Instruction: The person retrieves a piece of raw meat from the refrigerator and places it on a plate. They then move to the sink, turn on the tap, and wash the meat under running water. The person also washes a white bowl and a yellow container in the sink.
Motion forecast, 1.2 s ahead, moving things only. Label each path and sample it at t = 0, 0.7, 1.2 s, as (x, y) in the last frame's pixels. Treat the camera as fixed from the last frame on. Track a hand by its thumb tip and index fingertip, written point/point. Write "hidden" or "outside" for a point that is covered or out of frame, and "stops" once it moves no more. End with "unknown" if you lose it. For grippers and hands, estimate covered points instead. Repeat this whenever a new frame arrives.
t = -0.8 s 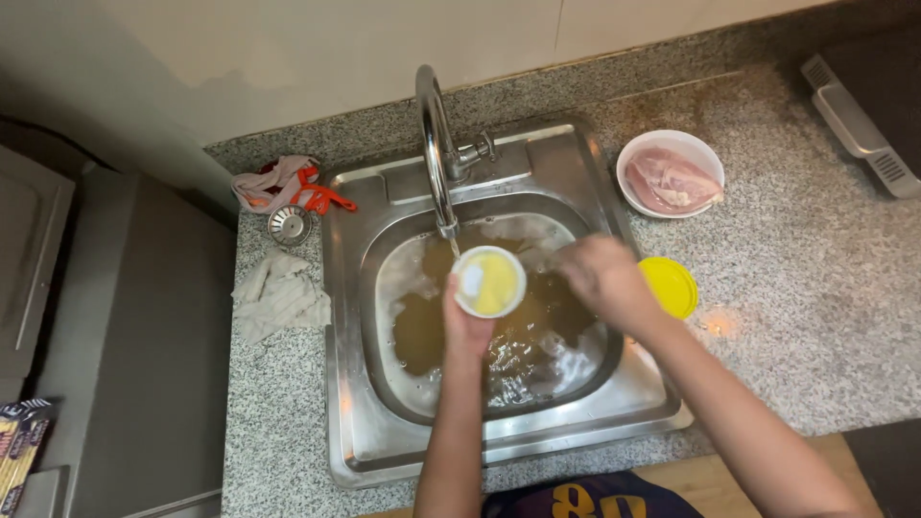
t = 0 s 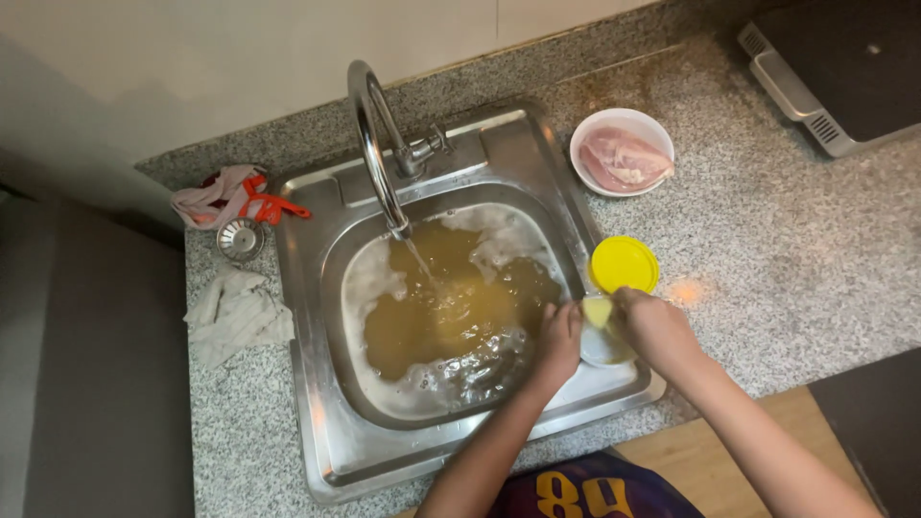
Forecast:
small white dish soap tub: (606, 335) (625, 344) (625, 344)
yellow sponge: (597, 311) (619, 338) (624, 299)
left hand: (576, 311)/(577, 306) (458, 314)/(438, 303) (476, 301)/(453, 287)
right hand: (618, 313)/(618, 303) (626, 346)/(631, 329) (633, 302)/(614, 290)

